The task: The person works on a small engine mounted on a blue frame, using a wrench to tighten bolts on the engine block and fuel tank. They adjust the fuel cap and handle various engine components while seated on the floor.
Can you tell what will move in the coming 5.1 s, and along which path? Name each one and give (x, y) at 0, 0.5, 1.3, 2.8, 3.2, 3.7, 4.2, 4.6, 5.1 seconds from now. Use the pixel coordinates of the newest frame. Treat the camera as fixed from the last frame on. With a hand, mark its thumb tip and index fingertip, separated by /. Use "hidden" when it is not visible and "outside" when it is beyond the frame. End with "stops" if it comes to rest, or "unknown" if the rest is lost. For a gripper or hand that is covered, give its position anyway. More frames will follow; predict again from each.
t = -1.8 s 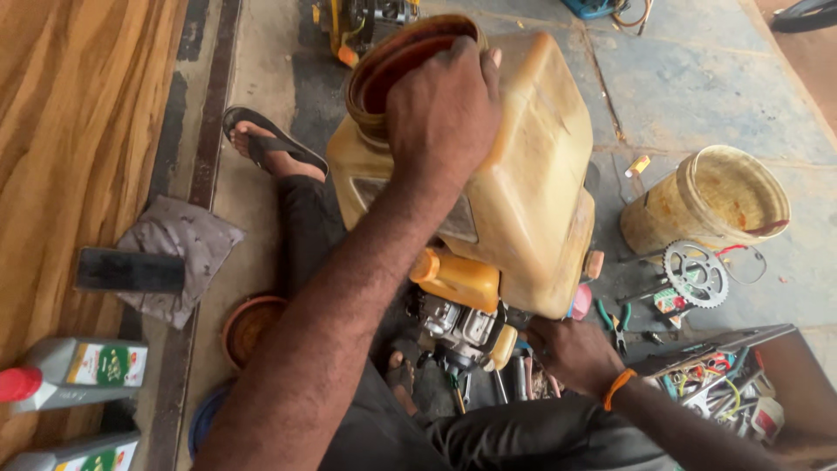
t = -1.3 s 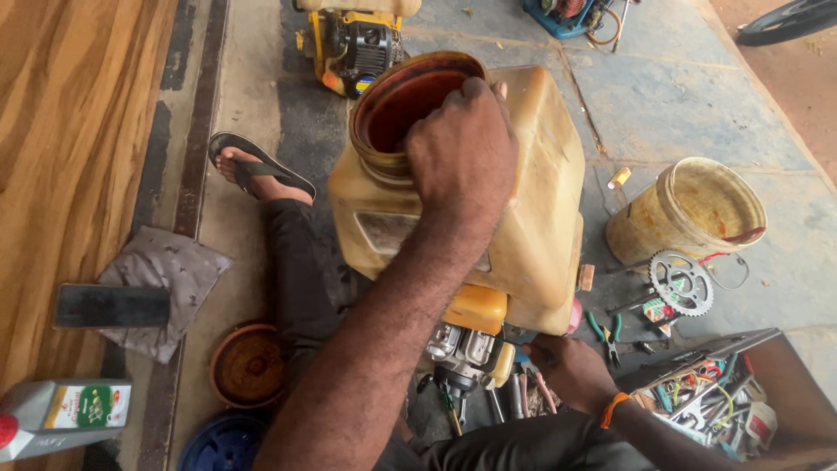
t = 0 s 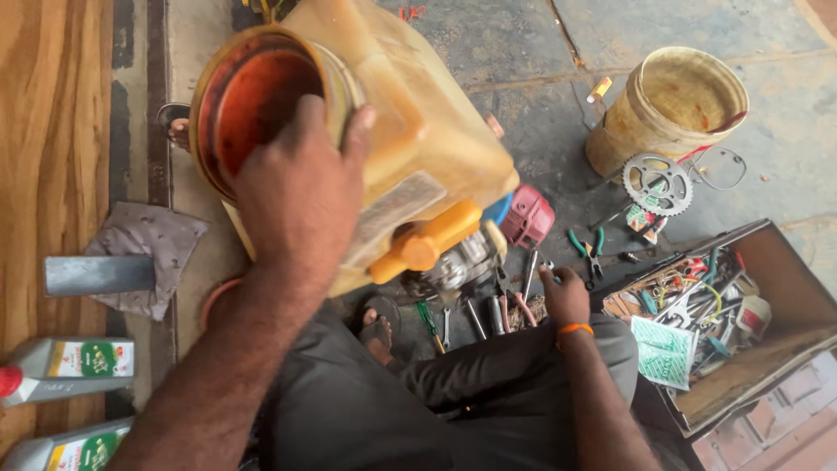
yellow tank sprayer with engine: (373, 164) (443, 122) (487, 129) (418, 110) (431, 130) stops
pinkish-red engine cover: (527, 217) (527, 217) (527, 217) (524, 223) (538, 228) (505, 245) (494, 242) (482, 237) (474, 231)
left hand: (367, 109)/(328, 131) (501, 5)/(464, 6) (570, 61)/(522, 42) (541, 84)/(506, 30) (440, 245)/(418, 235) (414, 224)/(410, 218) (414, 224)/(414, 223) stops
right hand: (540, 263)/(553, 268) (525, 275)/(541, 279) (503, 281)/(530, 276) (524, 222)/(558, 226) (532, 253)/(573, 242) (494, 285)/(543, 254) (475, 285)/(522, 249) (461, 275)/(503, 239) (460, 261)/(492, 227)

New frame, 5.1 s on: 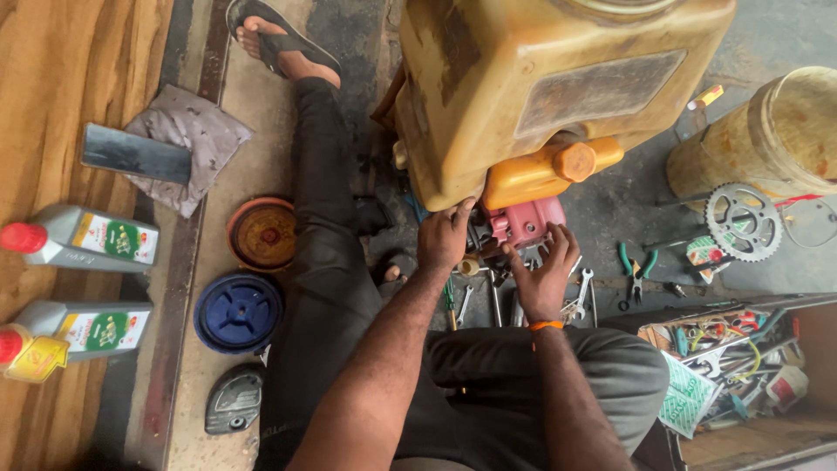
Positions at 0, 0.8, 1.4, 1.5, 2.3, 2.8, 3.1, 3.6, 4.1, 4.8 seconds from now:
left hand: (471, 198)/(470, 200) (511, 237)/(468, 184) (509, 239)/(461, 185) (509, 240)/(462, 186) (472, 263)/(446, 231) (406, 277)/(395, 263) (406, 281)/(394, 270) stops
right hand: (504, 248)/(551, 221) (559, 243)/(542, 241) (553, 236)/(565, 228) (572, 231)/(597, 221) (558, 254)/(574, 245) (529, 228)/(526, 223) (529, 226)/(531, 222) (525, 222)/(541, 224) stops

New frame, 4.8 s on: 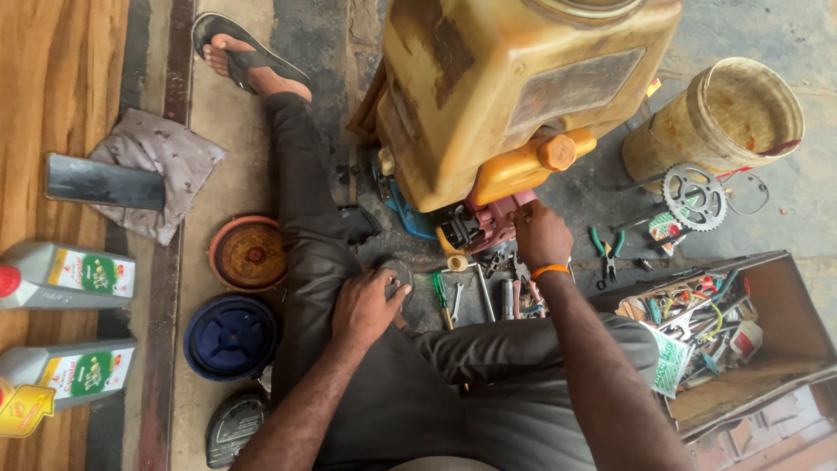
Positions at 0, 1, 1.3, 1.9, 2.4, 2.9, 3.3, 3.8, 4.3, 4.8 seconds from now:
T-handle socket wrench: (487, 298) (487, 298) (487, 298) (487, 298) (487, 298) (487, 298) (488, 320) (522, 322) (636, 204) (597, 188)
left hand: (407, 286)/(392, 275) (408, 289)/(393, 278) (406, 290)/(392, 278) (393, 279)/(379, 267) (337, 301)/(286, 282) (342, 295)/(287, 279) (343, 300)/(289, 283) stops
right hand: (513, 212)/(521, 214) (511, 213)/(524, 216) (535, 233)/(543, 241) (465, 327)/(463, 329) (531, 278)/(535, 278) (483, 300)/(488, 297) (481, 314)/(482, 314) (509, 323)/(496, 316) (631, 194)/(630, 188) (601, 173)/(609, 168)

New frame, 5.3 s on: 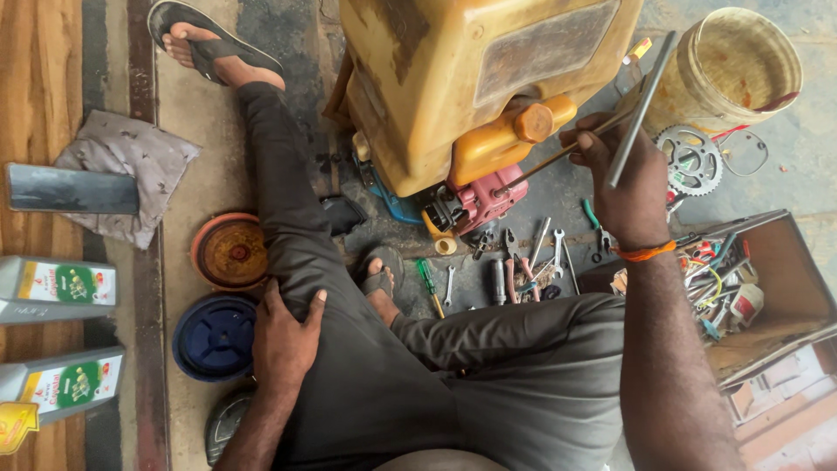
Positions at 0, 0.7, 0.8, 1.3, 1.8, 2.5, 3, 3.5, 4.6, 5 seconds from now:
T-handle socket wrench: (575, 148) (581, 147) (581, 145) (581, 141) (571, 146) (566, 147) (569, 139) (577, 139) (579, 112) (590, 102)
left hand: (323, 296)/(270, 281) (323, 296)/(270, 281) (323, 296)/(269, 281) (324, 294)/(270, 281) (322, 295)/(270, 281) (322, 295)/(270, 280) (323, 294)/(270, 279) (322, 294)/(269, 280) (486, 216)/(450, 171) (504, 214)/(459, 166)
right hand: (582, 135)/(584, 126) (573, 126)/(592, 118) (577, 129)/(590, 115) (575, 137)/(580, 132) (564, 133)/(574, 115) (558, 128)/(588, 124) (569, 137)/(575, 132) (562, 127)/(603, 109) (577, 106)/(602, 87) (590, 94)/(593, 122)

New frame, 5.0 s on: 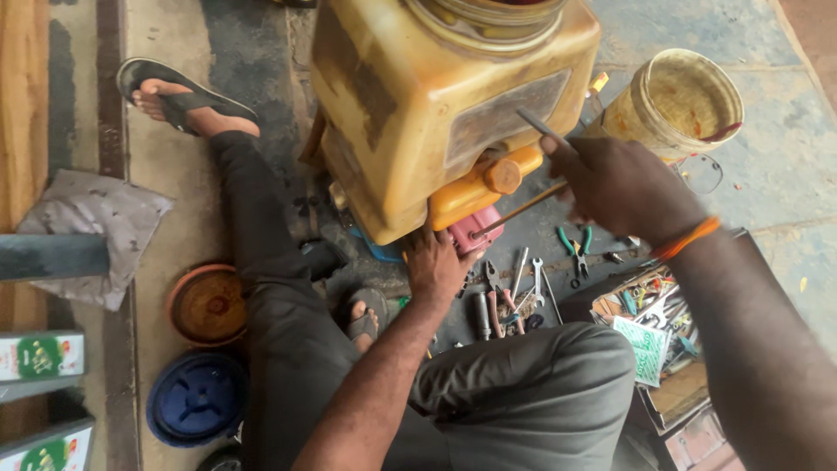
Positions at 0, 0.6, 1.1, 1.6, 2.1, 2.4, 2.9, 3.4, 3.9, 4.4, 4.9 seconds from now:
right hand: (552, 156)/(558, 177) (572, 148)/(569, 136) (571, 176)/(546, 128) (541, 175)/(576, 161) (525, 175)/(559, 141) (531, 189)/(565, 149) (547, 172)/(575, 150) (566, 154)/(588, 186) (562, 177)/(555, 206) (563, 158)/(551, 176) (553, 150)/(549, 165)

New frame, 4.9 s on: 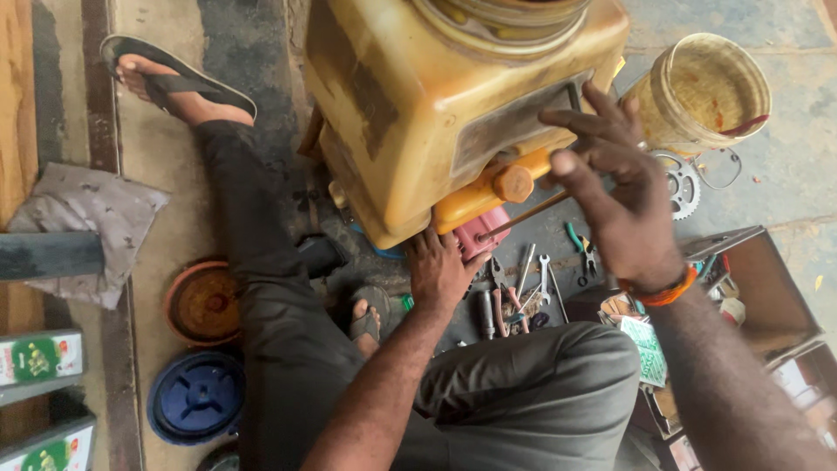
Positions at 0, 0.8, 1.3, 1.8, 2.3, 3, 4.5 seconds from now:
T-handle socket wrench: (552, 200) (557, 203) (544, 209) (562, 213) (743, 290) (547, 372) (569, 319)
left hand: (489, 256)/(442, 214) (491, 255)/(441, 214) (491, 254)/(440, 213) (483, 265)/(442, 217) (350, 334)/(329, 305) (276, 305)/(199, 291) (486, 370)/(458, 376)
right hand: (570, 166)/(563, 178) (562, 211)/(583, 170) (535, 192)/(574, 183) (579, 165)/(600, 171) outside/(826, 311) (571, 393)/(558, 386) (607, 327)/(617, 317)

